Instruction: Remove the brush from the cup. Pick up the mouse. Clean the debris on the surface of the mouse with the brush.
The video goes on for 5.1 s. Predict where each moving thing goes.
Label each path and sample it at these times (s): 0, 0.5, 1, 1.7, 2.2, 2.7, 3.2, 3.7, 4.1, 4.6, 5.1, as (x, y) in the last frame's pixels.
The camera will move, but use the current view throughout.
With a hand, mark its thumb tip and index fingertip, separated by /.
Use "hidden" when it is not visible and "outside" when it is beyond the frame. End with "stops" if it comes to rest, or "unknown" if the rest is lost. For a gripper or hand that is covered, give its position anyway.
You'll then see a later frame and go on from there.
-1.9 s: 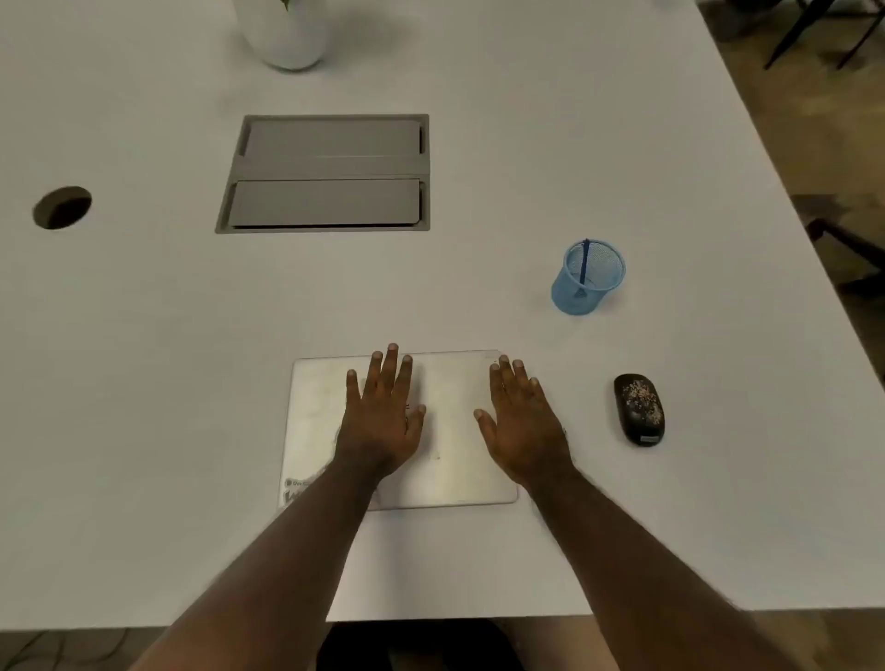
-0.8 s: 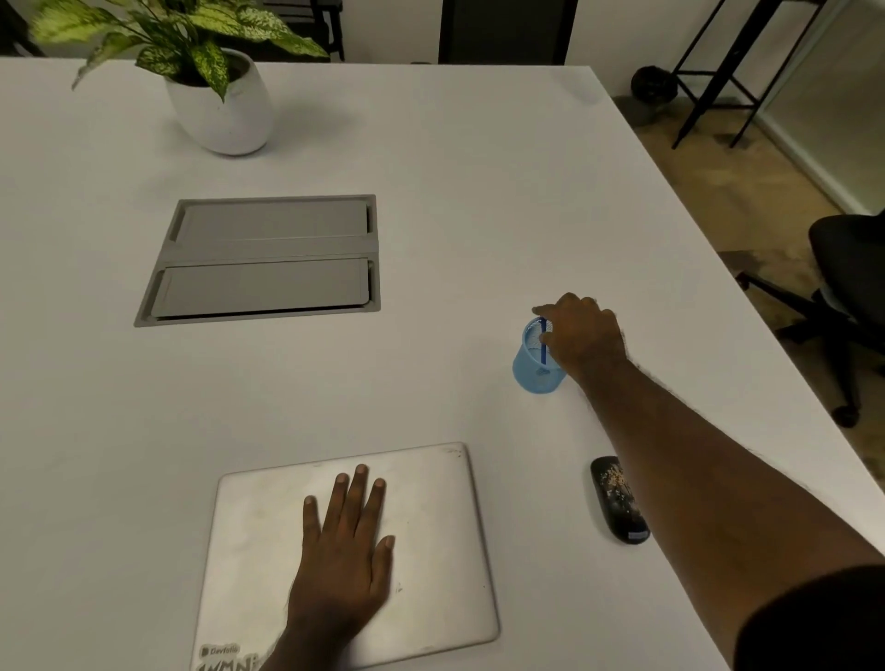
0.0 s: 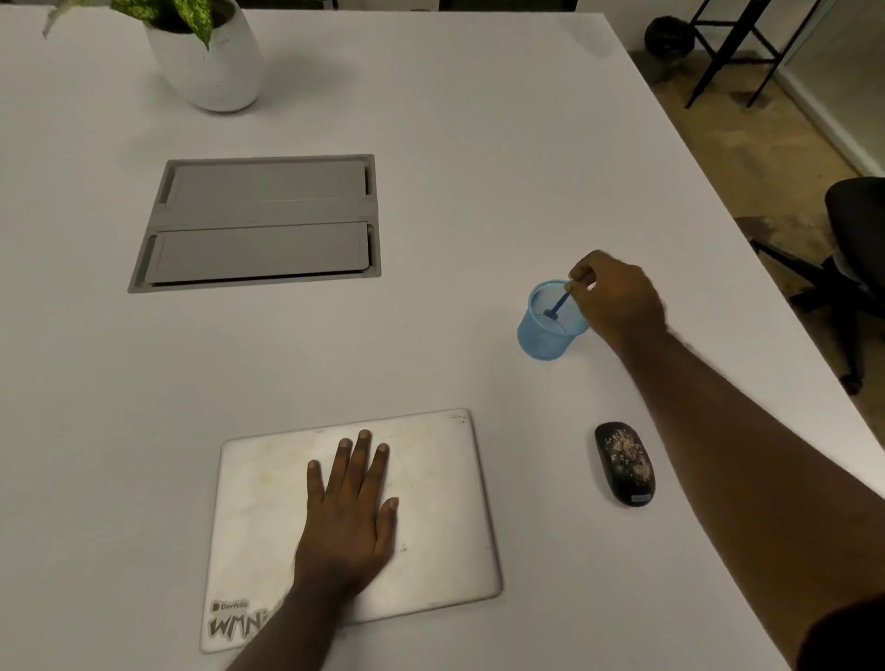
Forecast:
small blue brush: (566, 296) (727, 409) (703, 454) (674, 436) (680, 447) (732, 482) outside outside hidden hidden hidden
black computer mouse: (625, 463) (625, 463) (625, 463) (624, 463) (628, 468) (650, 487) (689, 564) outside outside outside outside
left hand: (386, 504)/(380, 450) (388, 496)/(380, 449) (588, 485)/(574, 450) (597, 468)/(616, 468) (601, 460)/(610, 455) (630, 473)/(639, 472) (660, 537)/(694, 548) outside outside outside outside
right hand: (575, 285)/(574, 279) (744, 440)/(738, 434) (694, 481)/(682, 475) (669, 462)/(653, 457) (678, 474)/(661, 467) (724, 513)/(708, 502) outside outside unknown

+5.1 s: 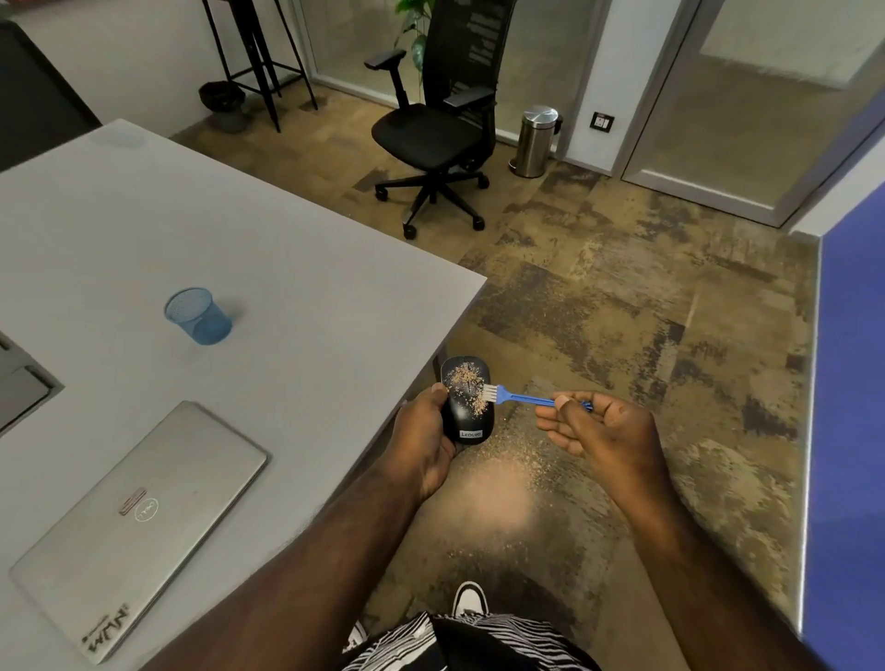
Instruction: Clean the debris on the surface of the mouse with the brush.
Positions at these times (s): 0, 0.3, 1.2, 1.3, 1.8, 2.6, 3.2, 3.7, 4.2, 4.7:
small blue brush: (534, 400) (548, 387) (556, 376) (565, 368) (565, 375) (577, 381) (577, 385) (596, 379) (611, 392) (613, 385)
black computer mouse: (467, 400) (476, 398) (493, 402) (493, 403) (497, 410) (510, 420) (509, 418) (511, 414) (516, 406) (526, 406)
left hand: (447, 392)/(469, 381) (453, 389)/(477, 380) (469, 393)/(496, 383) (470, 394)/(495, 384) (473, 400)/(498, 393) (488, 407)/(514, 403) (487, 408)/(515, 401) (487, 404)/(512, 398) (491, 391)/(530, 395) (500, 390)/(539, 395)
right hand: (560, 398)/(551, 396) (574, 383)/(568, 385) (578, 370)/(573, 370) (586, 365)/(582, 363) (586, 367)/(580, 367) (600, 375)/(594, 374) (603, 378)/(598, 377) (620, 368)/(615, 367) (640, 384)/(633, 382) (638, 377)/(632, 375)

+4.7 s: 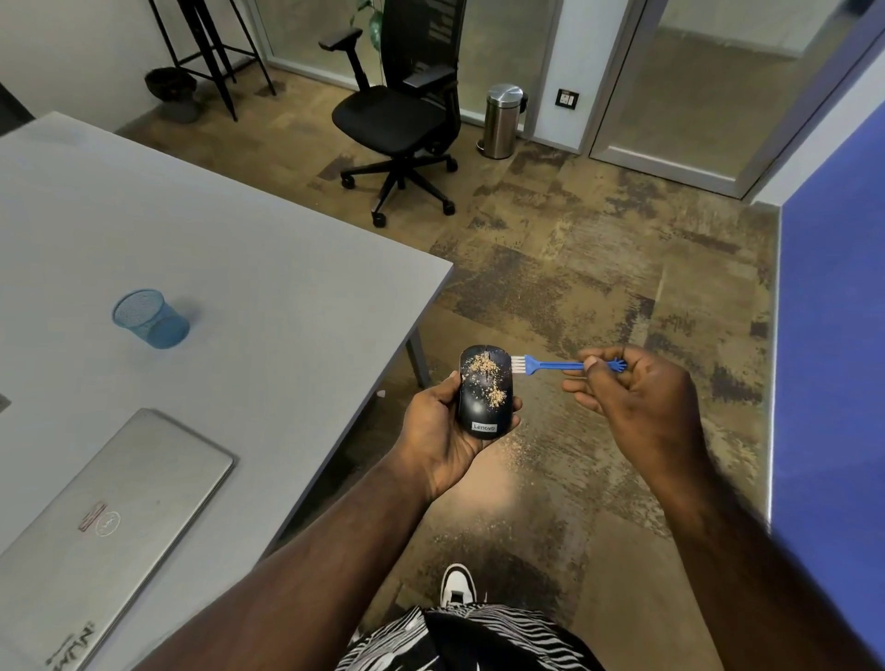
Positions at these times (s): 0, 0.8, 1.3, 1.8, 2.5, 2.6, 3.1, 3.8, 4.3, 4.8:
small blue brush: (564, 365) (557, 359) (556, 354) (560, 351) (566, 358) (579, 349) (557, 364) (556, 388) (568, 379) (545, 404)
left hand: (458, 377)/(498, 380) (465, 375)/(503, 378) (467, 380)/(505, 383) (474, 384)/(514, 388) (476, 384)/(514, 387) (476, 384)/(512, 389) (470, 381)/(510, 384) (465, 372)/(501, 372) (466, 368)/(504, 368) (467, 364)/(503, 363)
right hand: (589, 356)/(582, 354) (579, 348)/(574, 343) (577, 342)/(572, 339) (579, 341)/(571, 334) (587, 349)/(578, 343) (602, 339)/(590, 334) (592, 359)/(574, 351) (590, 387)/(573, 378) (600, 386)/(583, 370) (577, 406)/(554, 386)

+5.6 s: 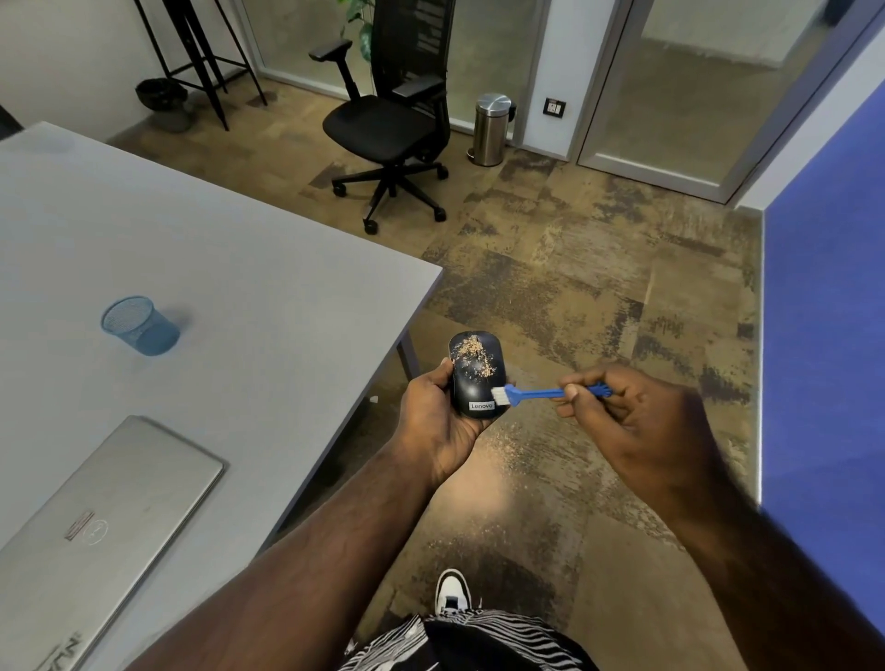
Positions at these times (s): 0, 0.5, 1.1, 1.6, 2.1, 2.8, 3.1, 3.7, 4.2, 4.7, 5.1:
small blue brush: (549, 393) (551, 388) (506, 406) (543, 394) (546, 385) (557, 356) (553, 354) (559, 347) (560, 353) (579, 363) (575, 377)
left hand: (453, 364)/(487, 358) (454, 362)/(487, 356) (451, 360)/(486, 358) (451, 362)/(484, 358) (457, 361)/(489, 357) (461, 363)/(499, 364) (461, 364)/(500, 367) (468, 363)/(508, 367) stops
right hand: (571, 391)/(563, 372) (575, 385)/(567, 366) (523, 401)/(515, 391) (562, 393)/(553, 380) (564, 384)/(557, 371) (578, 353)/(572, 339) (572, 349)/(567, 337) (579, 341)/(573, 328) (584, 346)/(578, 331) (599, 357)/(593, 342) (593, 372)/(582, 357)

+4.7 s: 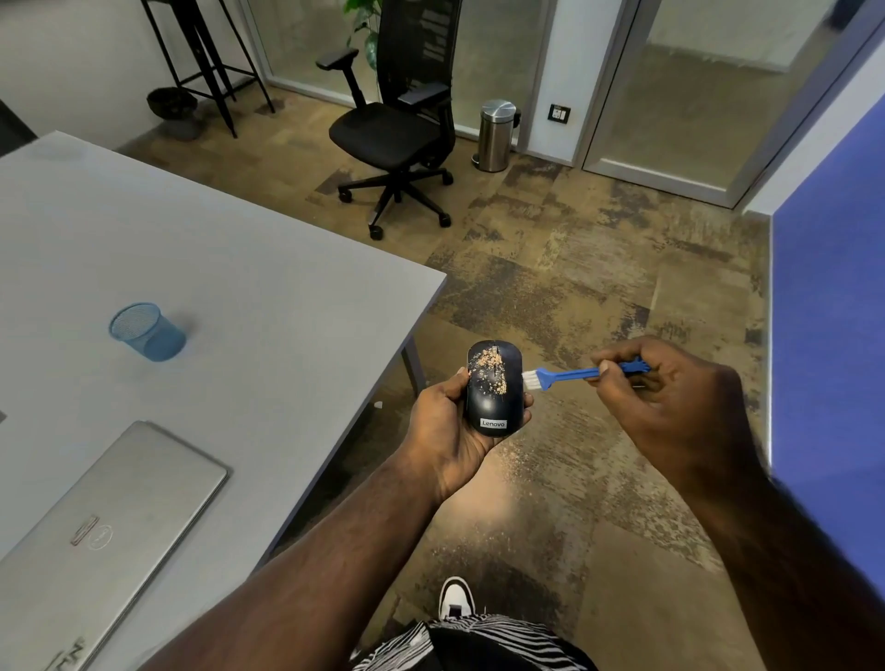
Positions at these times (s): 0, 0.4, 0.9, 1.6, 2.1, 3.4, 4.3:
small blue brush: (581, 374) (576, 388) (575, 397) (573, 369) (574, 355) (587, 354) (586, 350)
black computer mouse: (495, 387) (496, 387) (495, 390) (502, 397) (507, 399) stops
left hand: (471, 374)/(510, 376) (472, 374)/(511, 372) (471, 375)/(504, 371) (478, 379)/(514, 383) (482, 383)/(519, 386) (482, 379)/(520, 383) (489, 382)/(524, 384)
right hand: (601, 368)/(595, 352) (595, 383)/(584, 368) (595, 390)/(586, 372) (598, 361)/(589, 343) (595, 347)/(588, 334) (611, 345)/(605, 333) (607, 340)/(599, 330)

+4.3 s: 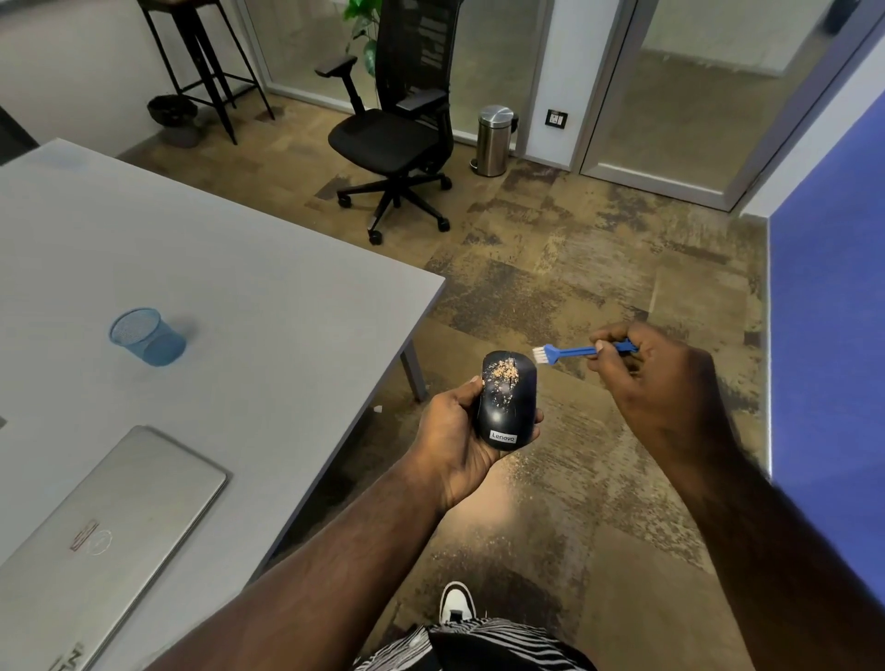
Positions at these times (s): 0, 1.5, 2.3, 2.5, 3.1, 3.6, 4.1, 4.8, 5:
small blue brush: (582, 351) (537, 352) (556, 340) (552, 346) (571, 339) (579, 350) (579, 351) (574, 360) (581, 346)
right hand: (602, 342)/(594, 332) (562, 332)/(548, 325) (575, 323)/(559, 319) (573, 325)/(560, 320) (597, 318)/(580, 309) (606, 328)/(588, 322) (605, 327)/(589, 320) (604, 341)/(587, 332) (609, 332)/(592, 325)

